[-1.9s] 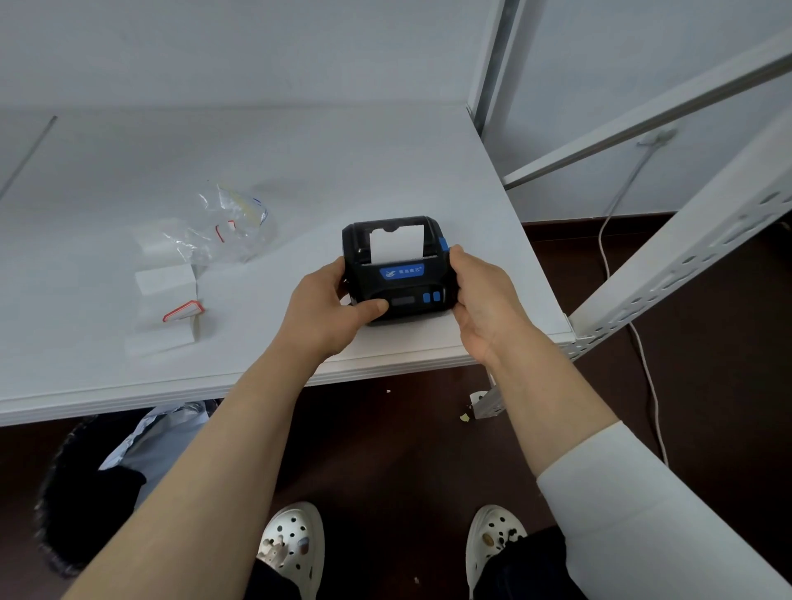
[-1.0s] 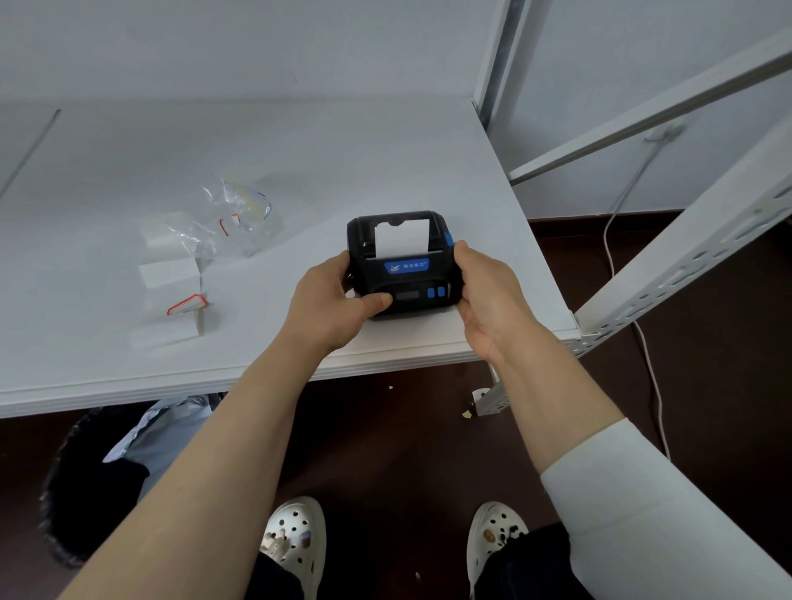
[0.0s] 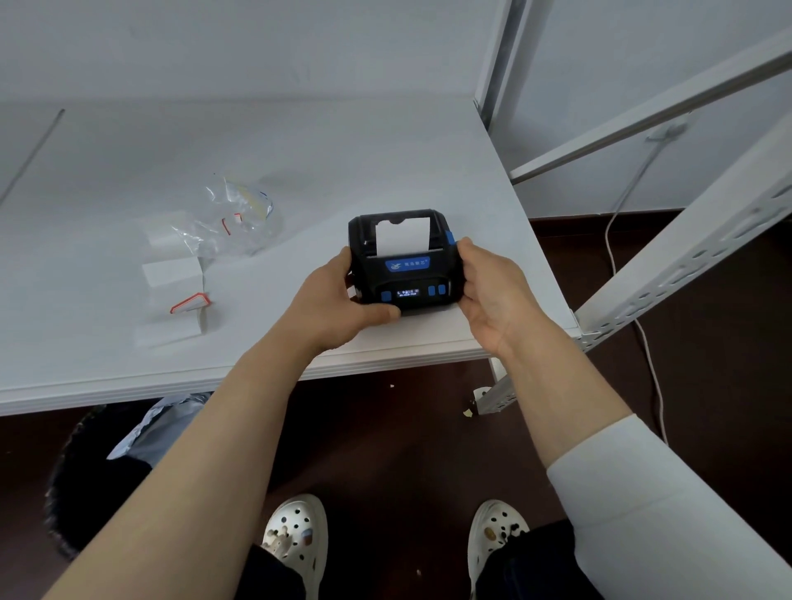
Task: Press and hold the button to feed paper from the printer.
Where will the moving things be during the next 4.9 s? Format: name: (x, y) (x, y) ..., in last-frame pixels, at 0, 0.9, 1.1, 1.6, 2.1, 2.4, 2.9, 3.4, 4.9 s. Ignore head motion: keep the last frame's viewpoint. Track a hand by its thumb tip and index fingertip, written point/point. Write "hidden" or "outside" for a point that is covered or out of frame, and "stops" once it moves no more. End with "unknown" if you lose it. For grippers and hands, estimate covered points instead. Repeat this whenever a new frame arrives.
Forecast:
right hand: (453, 249)/(429, 259) (451, 303)/(431, 254) (450, 306)/(439, 253) (443, 305)/(439, 255) (440, 297)/(436, 255) (463, 308)/(433, 263) stops

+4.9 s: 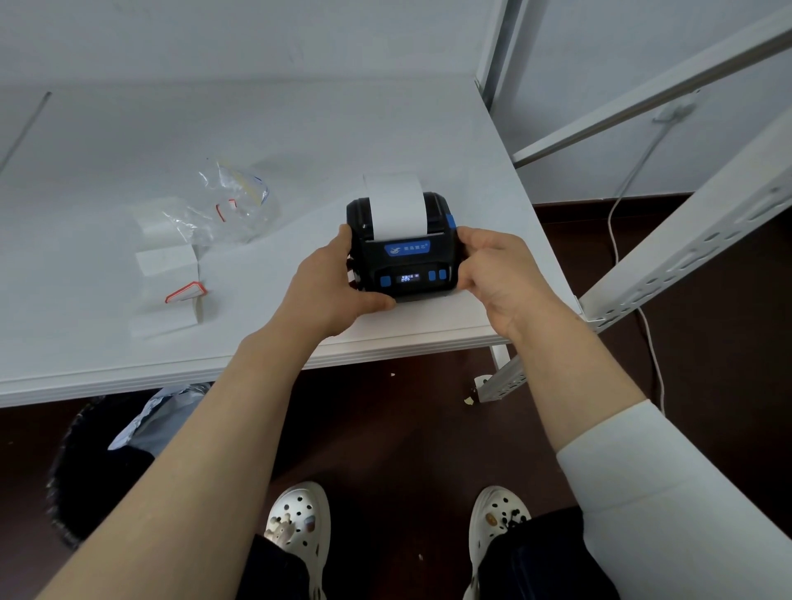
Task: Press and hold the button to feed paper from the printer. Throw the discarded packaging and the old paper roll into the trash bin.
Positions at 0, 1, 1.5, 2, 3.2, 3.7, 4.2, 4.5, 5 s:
white paper strip with red-bordered sticker: (168, 271) (168, 271) (168, 271) (168, 271) (168, 271) (183, 253) (189, 278) (159, 298) (122, 477)
clear plastic wrapper: (235, 202) (235, 202) (235, 202) (235, 202) (235, 202) (235, 202) (235, 202) (145, 222) (105, 428)
plain white printer paper: (397, 208) (397, 208) (397, 208) (396, 123) (394, 193) stops
left hand: (394, 304)/(373, 240) (393, 302)/(371, 241) (377, 184)/(368, 166) (376, 95)/outside (186, 228)/(154, 162) (35, 253)/(33, 241) (63, 280)/(47, 278) (21, 305)/(6, 295) outside
right hand: (465, 291)/(436, 248) (463, 291)/(436, 245) (433, 172)/(438, 152) (413, 90)/(410, 33) (242, 211)/(259, 180) (257, 228)/(242, 196) (141, 230)/(161, 156) (86, 226)/(91, 224) (66, 438)/(25, 452)

